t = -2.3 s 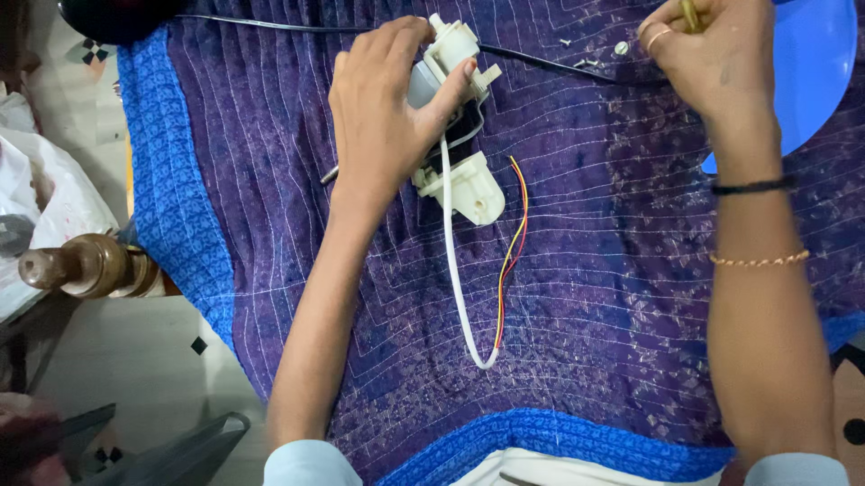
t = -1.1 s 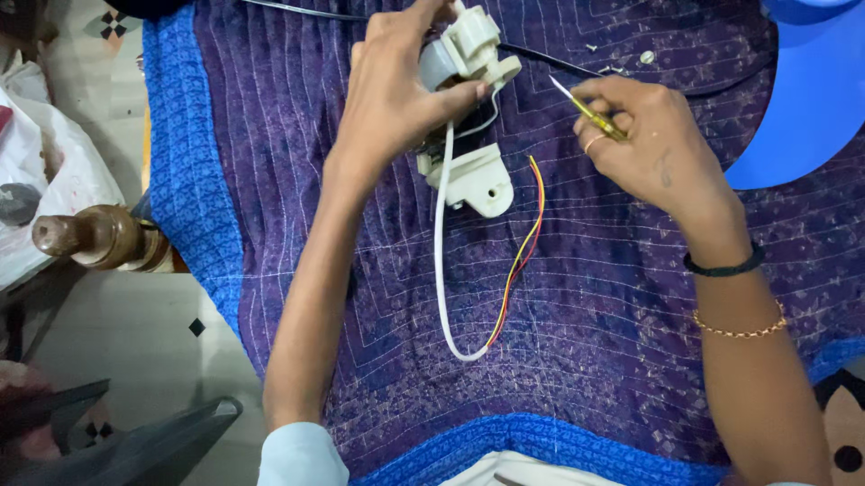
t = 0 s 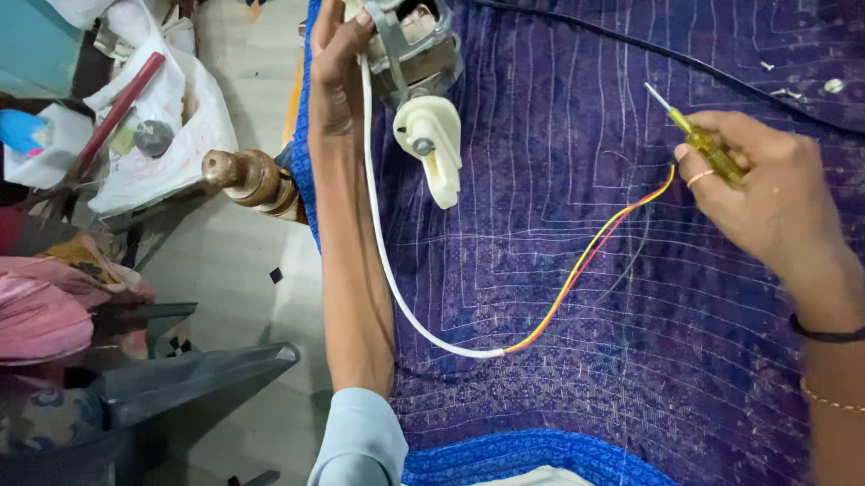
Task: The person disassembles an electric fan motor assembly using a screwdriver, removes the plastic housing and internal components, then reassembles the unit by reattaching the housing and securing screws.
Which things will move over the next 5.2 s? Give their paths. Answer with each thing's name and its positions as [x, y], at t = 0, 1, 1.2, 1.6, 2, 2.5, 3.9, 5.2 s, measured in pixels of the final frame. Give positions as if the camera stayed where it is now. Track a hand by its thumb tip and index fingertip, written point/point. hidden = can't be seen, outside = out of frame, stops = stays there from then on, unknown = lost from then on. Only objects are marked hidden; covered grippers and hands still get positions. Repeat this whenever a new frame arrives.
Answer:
fan motor assembly with white bracket and cable: [412, 40] [527, 46] [580, 57] [582, 58] [576, 60] [577, 59] [579, 49] [594, 55]
yellow tester screwdriver: [700, 139] [658, 129] [737, 101] [710, 174] [678, 186] [711, 160] [771, 147] [771, 147]
bent metal link arm: hidden [574, 84] [626, 101] [639, 97] [635, 97] [637, 98] [619, 121] [644, 225]
left hand: [365, 23]/outside [554, 52]/[526, 25] [639, 42]/outside [559, 101]/outside [557, 125]/outside [613, 187]/[566, 139] [603, 142]/[598, 128] [638, 238]/[649, 223]
right hand: [684, 152]/[691, 120] [674, 154]/[658, 150] [736, 109]/[716, 114] [673, 170]/[673, 138] [647, 190]/[649, 159] [686, 163]/[697, 139] [636, 150]/[641, 90] [655, 220]/[639, 191]

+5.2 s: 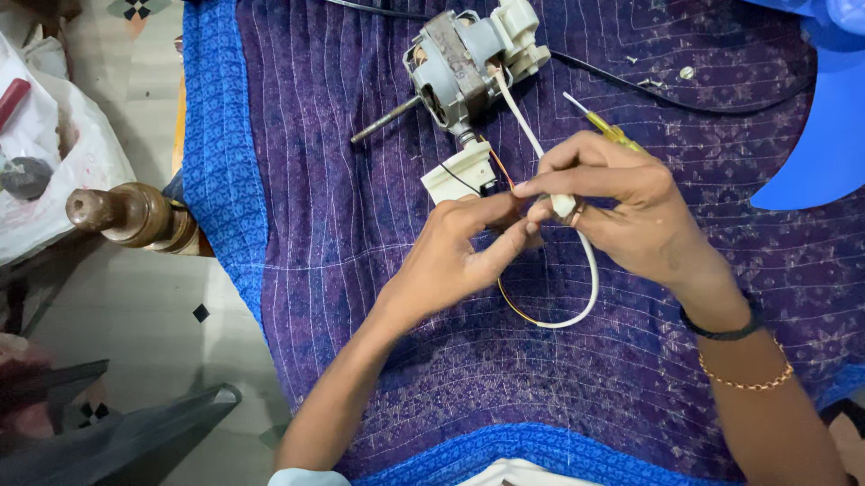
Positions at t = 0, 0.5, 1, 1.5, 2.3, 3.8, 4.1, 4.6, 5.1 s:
bent metal link arm: [535, 216] [511, 193] [491, 242] [488, 242] [480, 242] [488, 201] [492, 196] [484, 185] [483, 228]
small white plastic peg: [562, 204] [540, 177] [533, 198] [523, 218] [515, 218] [507, 354] stops
left hand: [533, 229]/[542, 214] [509, 210]/[512, 181] [504, 197]/[523, 236] [494, 207]/[503, 255] [487, 207]/[494, 252] [489, 201]/[495, 197] [484, 206]/[502, 169] [481, 183]/[486, 172] [489, 187]/[488, 174]
right hand: [544, 210]/[525, 186] [553, 193]/[538, 166] [541, 210]/[528, 186] [544, 223]/[524, 200] [534, 213]/[520, 204] [514, 257]/[509, 246] [527, 193]/[490, 180] [670, 113]/[663, 102] [739, 63]/[729, 61]

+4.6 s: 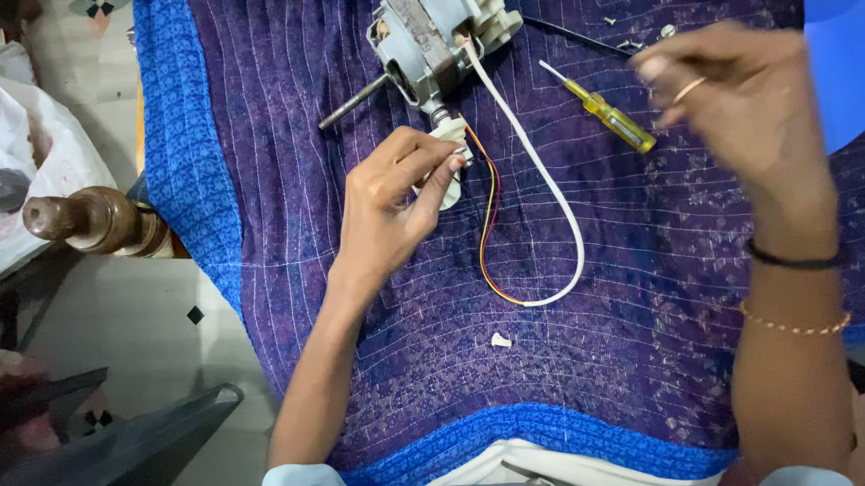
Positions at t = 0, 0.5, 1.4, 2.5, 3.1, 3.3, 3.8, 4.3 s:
yellow tester screwdriver: [604, 112] [604, 112] [604, 112] [592, 103] [603, 102] [613, 72] [546, 143] [718, 130]
bent metal link arm: [454, 165] [458, 211] [655, 27] [719, 52] stops
left hand: [455, 162]/[459, 151] [465, 166]/[464, 152] [407, 131]/[411, 132] [408, 148]/[396, 148] [382, 171]/[379, 155] [351, 125]/[343, 123] [466, 188]/[433, 109] [414, 173]/[391, 118]
right hand: [656, 70]/[648, 58] [733, 6]/[722, 5] [672, 51]/[665, 48] [641, 106]/[612, 87] [600, 106]/[612, 90] [632, 83]/[614, 72] [535, 179]/[533, 149] [651, 162]/[662, 159]

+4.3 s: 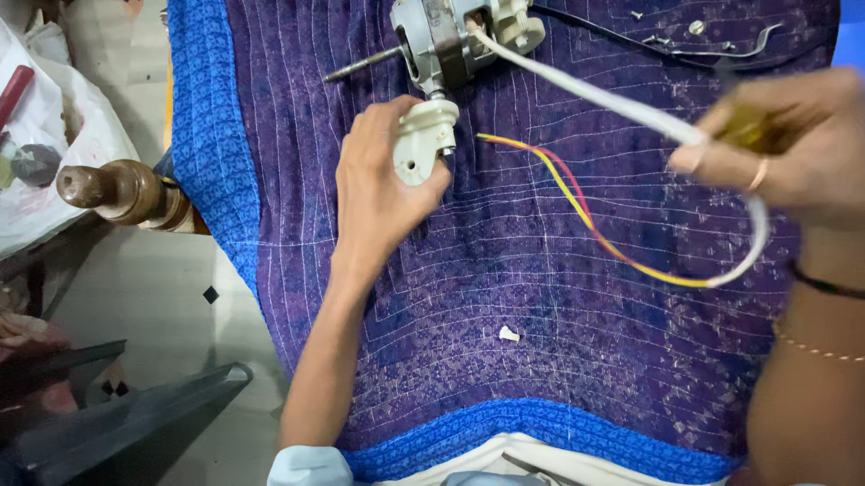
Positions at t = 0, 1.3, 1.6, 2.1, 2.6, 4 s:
fan motor assembly with white bracket and cable: [446, 38] [466, 21] [466, 21] [466, 21] [477, 35] [486, 37]
yellow tester screwdriver: [745, 124] [609, 136] [611, 121] [594, 110] [588, 127] [585, 138]
left hand: [433, 164]/[414, 107] outside/[59, 199] [5, 216]/[43, 240] [526, 55]/outside [514, 68]/outside [515, 81]/outside
right hand: [674, 158]/[685, 155] [577, 146]/[575, 131] [586, 134]/[594, 96] [584, 123]/[587, 76] [571, 127]/[575, 90] [569, 134]/[570, 101]

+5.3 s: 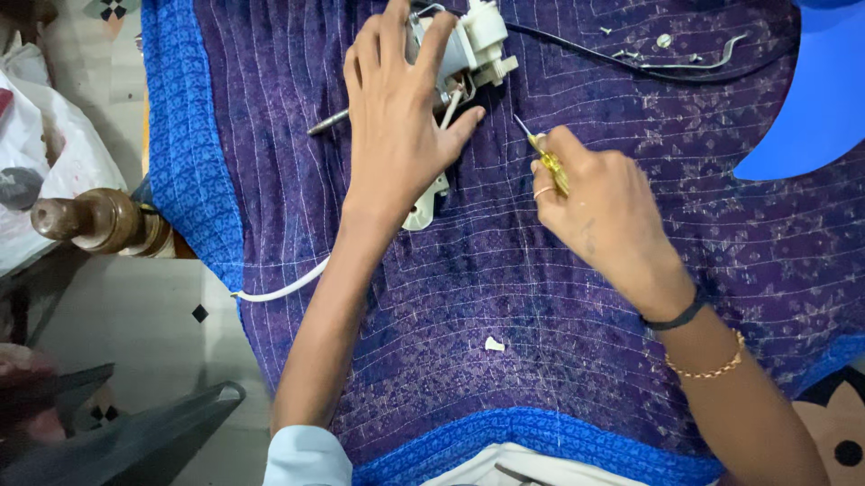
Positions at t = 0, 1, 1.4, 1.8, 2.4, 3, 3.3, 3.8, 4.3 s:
fan motor assembly with white bracket and cable: [432, 65] [513, 101] [454, 90] [421, 93] [432, 88] stops
yellow tester screwdriver: [549, 162] [660, 105] [668, 104] [674, 98] [650, 109] stops
left hand: [473, 113]/[449, 19] [519, 148]/[569, 101] [442, 57]/[434, 14] [346, 131]/[347, 146] [340, 165]/[327, 147] [333, 140]/[340, 158] [349, 165]/[331, 137] [331, 131]/[320, 65] [342, 162]/[324, 135]
right hand: [542, 165]/[550, 149] [644, 112]/[662, 83] [648, 102]/[664, 90] [633, 95]/[642, 80] [610, 108]/[621, 95] [613, 109]/[621, 97] stops

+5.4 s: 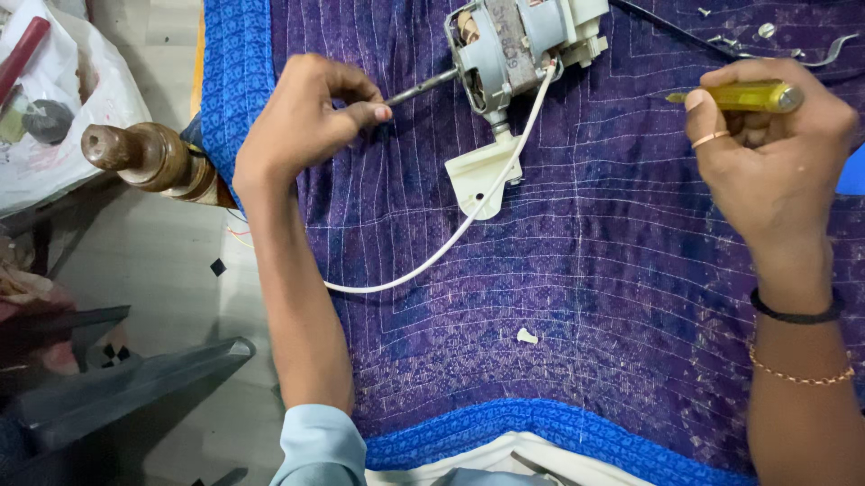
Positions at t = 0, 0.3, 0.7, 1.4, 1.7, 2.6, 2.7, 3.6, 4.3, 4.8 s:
fan motor assembly with white bracket and cable: [507, 47] [505, 48] [507, 45] [511, 46] [510, 46] [526, 37] [527, 42] [548, 63] [567, 69] [579, 65]
yellow tester screwdriver: [741, 97] [738, 95] [744, 92] [754, 91] [753, 91] [727, 132] [667, 155] [620, 180] [629, 197] [631, 192]
left hand: [380, 113]/[377, 110] [394, 112]/[382, 106] [396, 116]/[377, 93] [405, 111]/[387, 93] [395, 121]/[385, 96] [529, 102]/outside [528, 108]/outside [531, 128]/[531, 8] [540, 132]/[556, 13] [538, 116]/[566, 15]
right hand: [699, 99]/[706, 89] [698, 100]/[707, 89] [706, 98]/[711, 89] [714, 97]/[720, 89] [713, 97]/[721, 86] [688, 107]/[693, 78] [636, 139]/[645, 108] [597, 150]/[611, 121] [612, 152]/[618, 144] [618, 157]/[625, 148]

